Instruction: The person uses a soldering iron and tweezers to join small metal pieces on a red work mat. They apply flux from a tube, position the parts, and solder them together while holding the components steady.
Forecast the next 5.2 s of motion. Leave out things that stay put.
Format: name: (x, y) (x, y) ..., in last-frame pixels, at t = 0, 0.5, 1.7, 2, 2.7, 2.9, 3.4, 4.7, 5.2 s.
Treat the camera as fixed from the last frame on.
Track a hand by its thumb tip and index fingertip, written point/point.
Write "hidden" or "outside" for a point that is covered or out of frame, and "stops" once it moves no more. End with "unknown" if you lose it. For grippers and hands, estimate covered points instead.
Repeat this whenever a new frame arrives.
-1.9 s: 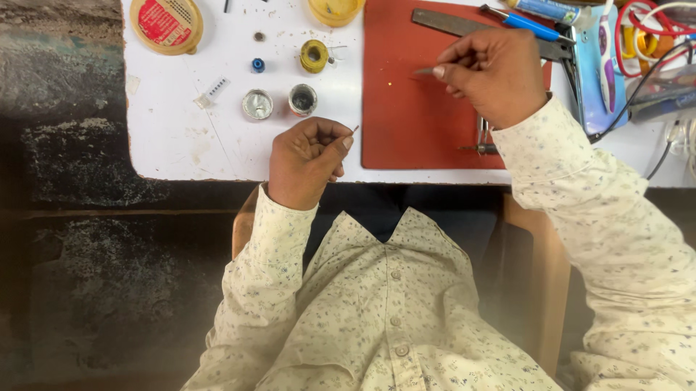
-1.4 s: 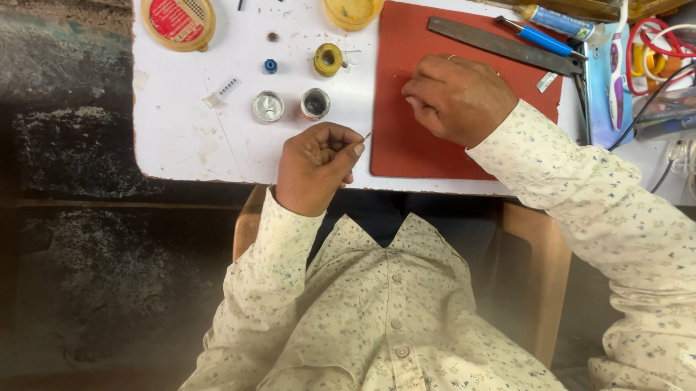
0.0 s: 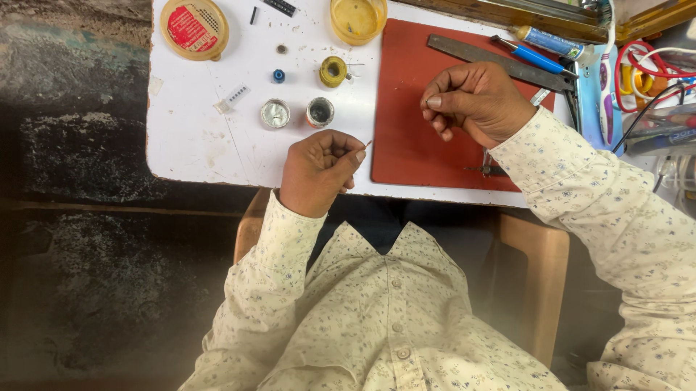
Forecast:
thin metal pin: (368, 143) (365, 144) (365, 152) stops
curved metal tweezers: (486, 161) (486, 161) (486, 161) (486, 161) (486, 161) (497, 119) (612, 148) (530, 169) (458, 184)
tiny metal bit: hidden (425, 97) (411, 142) (406, 145) (394, 153) stops
right hand: (427, 99)/(425, 102) (433, 95)/(424, 96) (428, 175)/(412, 148) (408, 194)/(401, 154) (479, 132)/(500, 117) (480, 129)/(495, 111) (578, 149)/(591, 151) (492, 177)/(498, 168) (425, 194)/(433, 187)

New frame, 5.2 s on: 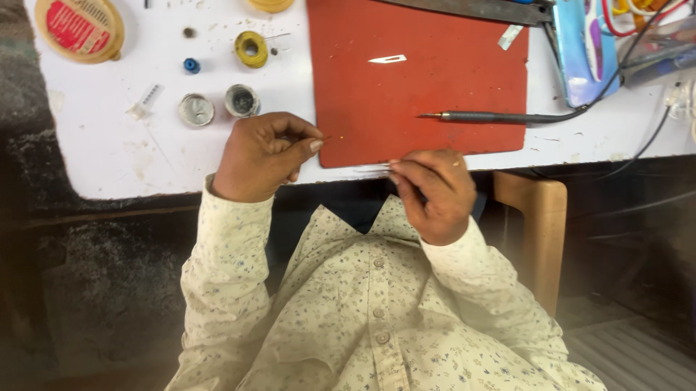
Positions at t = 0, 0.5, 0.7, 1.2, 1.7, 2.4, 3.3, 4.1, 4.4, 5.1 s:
thin metal pin: (326, 139) (330, 138) (332, 138) (334, 138) (336, 138) (340, 144) (342, 146) (342, 146) (341, 146) (407, 130)
curved metal tweezers: (400, 168) (408, 151) (393, 143) (376, 141) (379, 142) (373, 147) (372, 145) (375, 143) (419, 134) (537, 182)
tiny metal bit: (341, 137) (341, 137) (341, 137) (341, 137) (345, 139) (340, 148) (340, 146) (344, 146) (343, 146) (414, 129)
left hand: (319, 144)/(319, 141) (322, 142)/(321, 139) (324, 140)/(323, 139) (326, 140)/(327, 141) (329, 141)/(328, 140) (331, 145)/(332, 146) (333, 147)/(336, 149) (333, 146)/(336, 148) (332, 146)/(334, 146) (397, 130)/(393, 112)
right hand: (393, 171)/(397, 164) (407, 152)/(410, 146) (399, 145)/(399, 138) (389, 144)/(386, 135) (390, 143)/(389, 137) (383, 148)/(384, 141) (383, 141)/(383, 139) (384, 141)/(387, 136) (423, 132)/(430, 127) (522, 192)/(531, 178)

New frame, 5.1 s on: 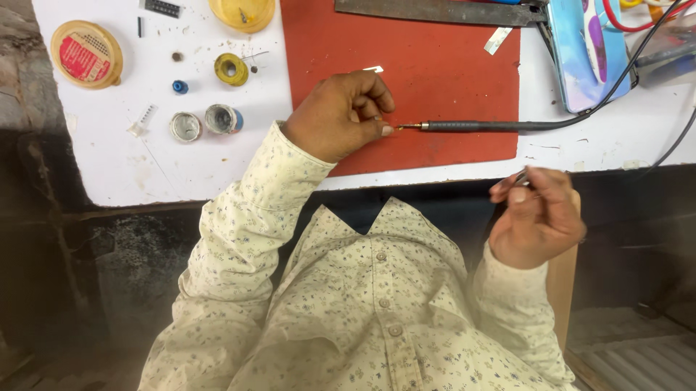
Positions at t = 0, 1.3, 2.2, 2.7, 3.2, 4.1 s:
thin metal pin: (396, 129) (400, 136) (384, 131) (393, 137) (403, 143) (402, 144)
curved metal tweezers: (520, 180) (476, 193) hidden hidden hidden (487, 187)
left hand: (385, 129)/(381, 112) (393, 136)/(383, 117) (383, 129)/(377, 105) (380, 139)/(370, 117) (392, 143)/(380, 125) (392, 144)/(380, 126)
right hand: (516, 190)/(528, 174) (477, 207)/(493, 201) unknown

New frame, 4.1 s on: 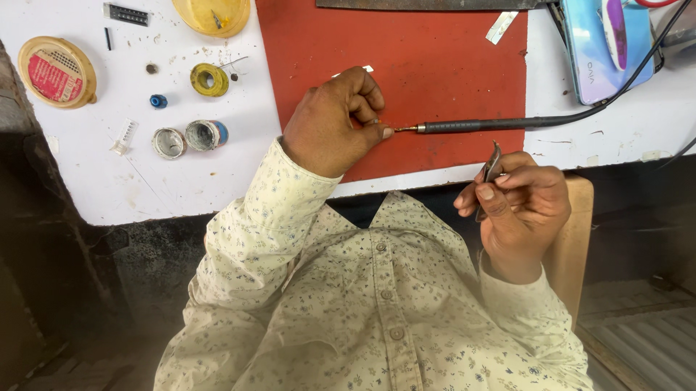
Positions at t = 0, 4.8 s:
left hand: (387, 130)/(373, 112) (335, 98)/(328, 61)

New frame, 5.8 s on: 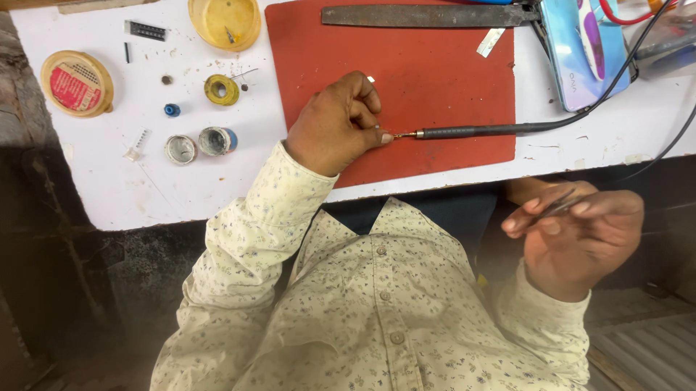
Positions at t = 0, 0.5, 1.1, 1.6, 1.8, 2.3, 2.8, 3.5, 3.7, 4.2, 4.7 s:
curved metal tweezers: (552, 207) (519, 200) (506, 189) (495, 189) (495, 188) (495, 174) (491, 166) (491, 164) (489, 162) (473, 158) (473, 160)
right hand: (551, 214)/(577, 199) (529, 208)/(526, 204) (511, 207)/(522, 185) (503, 204)/(509, 182) (494, 206)/(507, 179) (507, 184)/(505, 160) (493, 177)/(502, 154) (490, 171)/(504, 157) (486, 166)/(503, 156) (465, 161)/(483, 158) (467, 159)/(485, 158)

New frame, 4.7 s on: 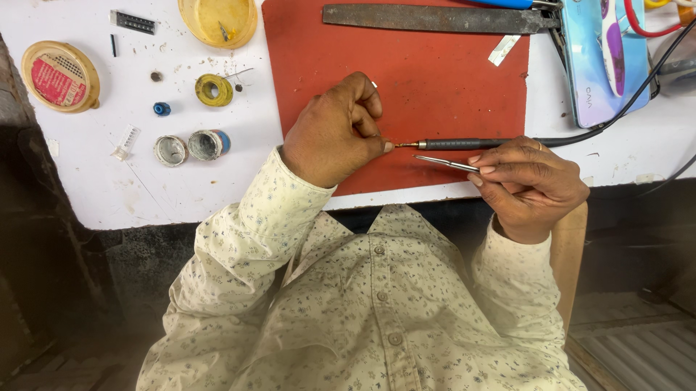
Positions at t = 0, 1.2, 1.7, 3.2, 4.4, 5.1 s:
curved metal tweezers: (476, 169) (465, 167) (463, 166) (461, 166) (474, 169) (460, 168)
right hand: (470, 168)/(489, 168) (460, 168)/(477, 166) (459, 168)/(476, 165) (457, 168)/(472, 166) (468, 169)/(487, 167) (456, 169)/(469, 166)

